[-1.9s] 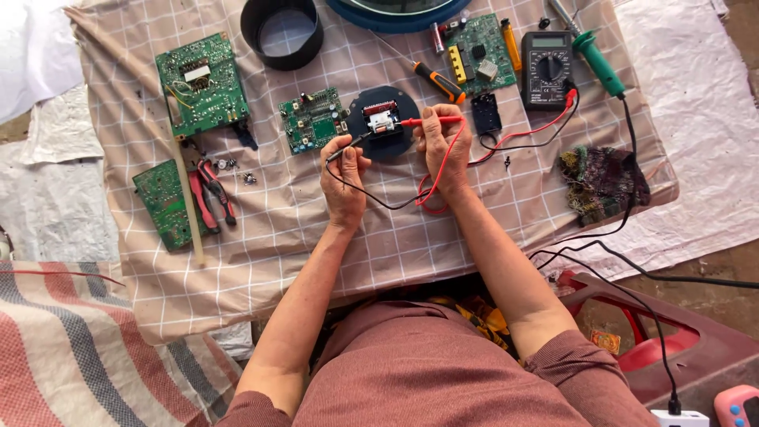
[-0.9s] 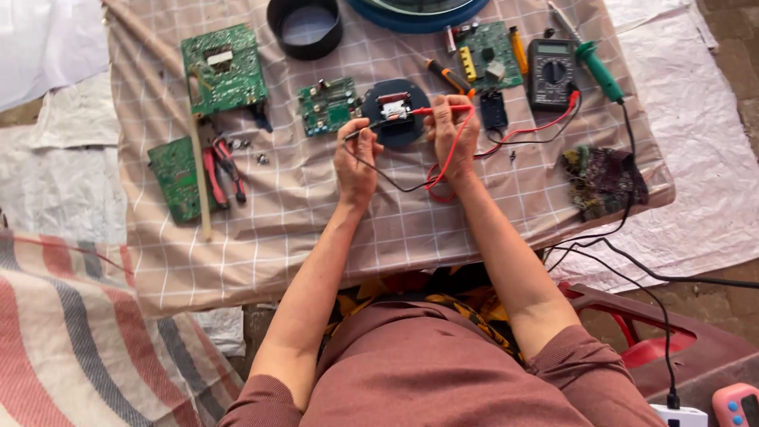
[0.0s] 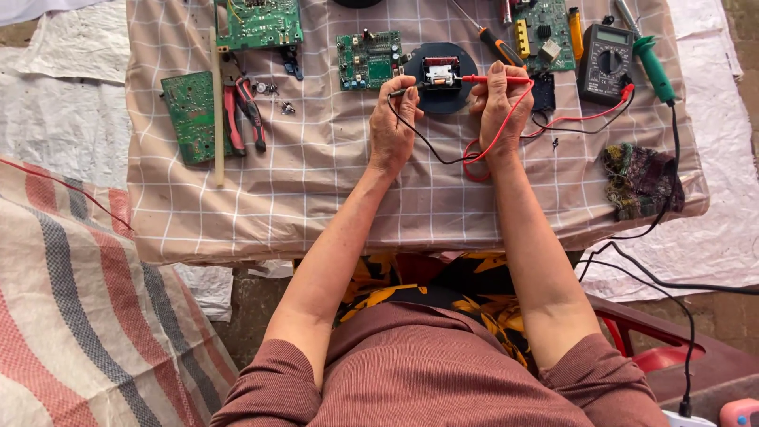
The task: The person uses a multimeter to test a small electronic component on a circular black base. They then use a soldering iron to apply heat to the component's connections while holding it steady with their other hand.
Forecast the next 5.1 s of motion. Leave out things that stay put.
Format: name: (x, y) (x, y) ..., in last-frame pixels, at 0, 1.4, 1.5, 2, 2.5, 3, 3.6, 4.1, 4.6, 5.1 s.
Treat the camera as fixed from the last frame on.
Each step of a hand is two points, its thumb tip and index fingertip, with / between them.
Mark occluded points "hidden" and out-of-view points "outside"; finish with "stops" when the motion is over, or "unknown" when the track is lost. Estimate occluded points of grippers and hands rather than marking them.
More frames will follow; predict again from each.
red multimeter probe: (495, 79) (523, 33) (519, 38) (523, 61) (503, 79) (477, 92) (586, 47) (654, 61) (649, 46) (643, 27)
black multimeter probe: (406, 89) (423, 54) (420, 52) (428, 68) (445, 85) (468, 93) (579, 45) (643, 64) (642, 57) (640, 49)
left hand: (411, 91)/(412, 82) (429, 64)/(430, 49) (428, 62)/(430, 47) (430, 81)/(431, 66) (443, 96)/(444, 77) (459, 105)/(473, 82) (526, 110)/(542, 71) (469, 101)/(476, 91) (427, 56)/(430, 46) (407, 50)/(408, 38)
right hand: (499, 62)/(495, 75) (532, 27)/(521, 35) (527, 32)/(518, 36) (513, 61)/(515, 56) (490, 90)/(492, 68) (481, 120)/(466, 80) (558, 92)/(571, 57) (648, 81)/(657, 62) outside outside

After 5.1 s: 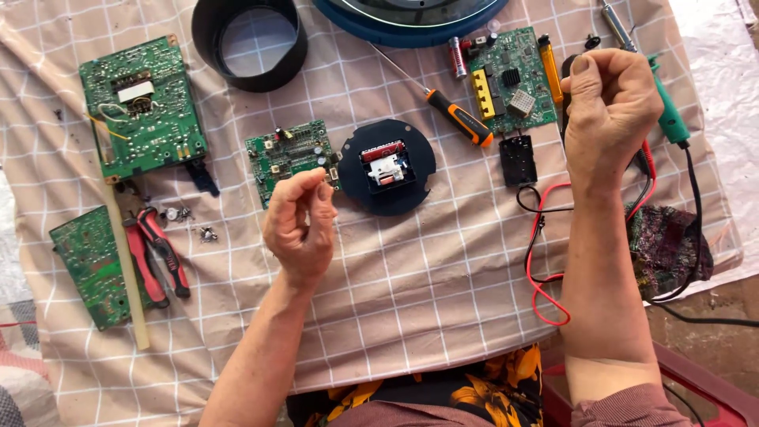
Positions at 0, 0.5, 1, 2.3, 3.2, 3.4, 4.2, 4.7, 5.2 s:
green soldering iron: (656, 85) (656, 85) (656, 85) (438, 185) (416, 219) (497, 175) (628, 107) (611, 106) (596, 111)
left hand: (322, 189)/(319, 176) (334, 188)/(332, 178) (333, 194)/(330, 179) (343, 217)/(336, 163) (330, 216)/(348, 202) (366, 225)/(373, 207) (356, 203)/(361, 201) stops
right hand: (583, 55)/(583, 66) (493, 92)/(495, 100) (526, 90)/(521, 99) (482, 188)/(462, 169) (388, 246)/(383, 186) (456, 205)/(447, 227) (592, 78)/(609, 96) (584, 79)/(597, 93) (571, 78)/(585, 98)

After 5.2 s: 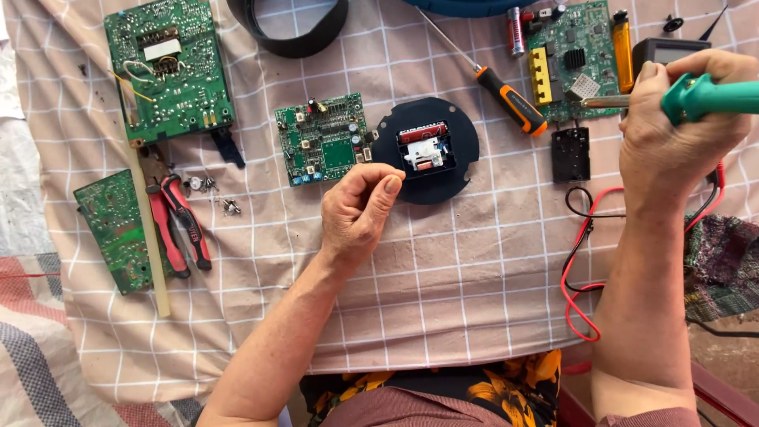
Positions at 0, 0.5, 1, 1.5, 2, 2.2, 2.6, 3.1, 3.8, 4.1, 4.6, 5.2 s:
green soldering iron: (690, 98) (671, 146) (584, 169) (574, 170) (570, 171) (572, 171) (672, 158) outside (733, 96) (732, 96) (733, 97) (728, 131)
left hand: (395, 181)/(398, 177) (411, 191)/(406, 183) (406, 185)/(404, 176) (406, 185)/(404, 176) (405, 185)/(403, 176) (406, 185)/(404, 176) (403, 184)/(403, 175) (403, 183)/(401, 176) (402, 185)/(400, 176) (403, 185)/(401, 177) stops
right hand: (654, 57)/(668, 82) (645, 94)/(631, 127) (528, 146)/(548, 150) (516, 148)/(539, 155) (512, 152)/(533, 157) (512, 150)/(534, 156) (631, 108)/(653, 137) (754, 62)/outside (702, 64)/(720, 91) (700, 63)/(719, 92) (700, 59)/(721, 91) (712, 86)/(706, 125)

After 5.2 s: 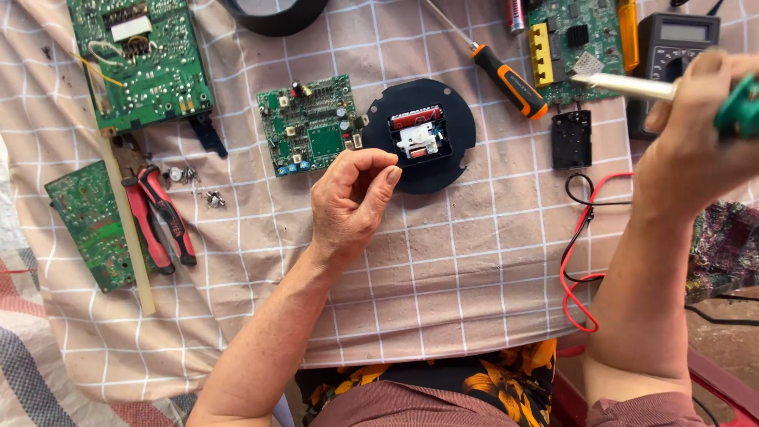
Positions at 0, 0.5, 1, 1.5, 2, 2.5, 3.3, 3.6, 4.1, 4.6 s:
green soldering iron: (726, 107) (586, 163) (574, 163) (572, 163) (576, 162) outside (719, 75) (711, 77) (706, 77) (703, 77)
right hand: (712, 58)/(704, 100) (526, 129)/(556, 144) (511, 135)/(535, 147) (510, 133)/(536, 146) (514, 135)/(539, 144) outside (693, 44)/(703, 73) (686, 45)/(698, 70) (676, 39)/(688, 69) (672, 39)/(686, 69)

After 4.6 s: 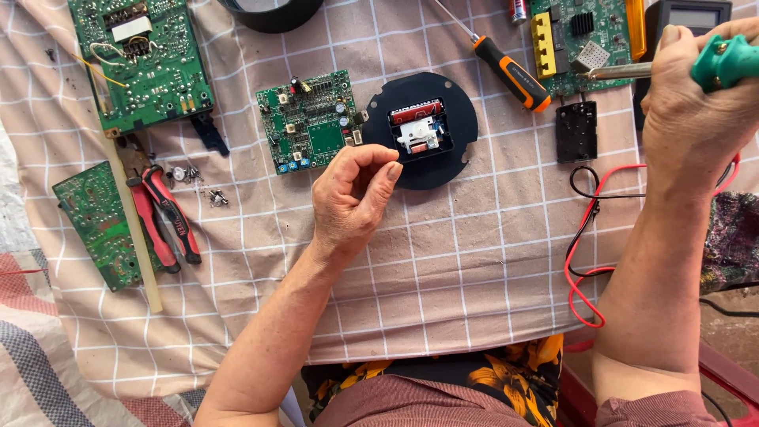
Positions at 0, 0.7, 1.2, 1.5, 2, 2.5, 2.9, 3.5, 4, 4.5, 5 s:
green soldering iron: (714, 64) (584, 154) (576, 153) (574, 154) outside outside outside (755, 59) (725, 61) (589, 150) (576, 151)
right hand: (681, 25)/(696, 55) (520, 126)/(550, 137) (505, 132)/(533, 137) (503, 133)/(531, 138) outside (738, 28)/(750, 59) (737, 22)/(756, 53) (722, 22)/(744, 53) outside/(714, 46) (527, 121)/(553, 132) (508, 126)/(536, 131)

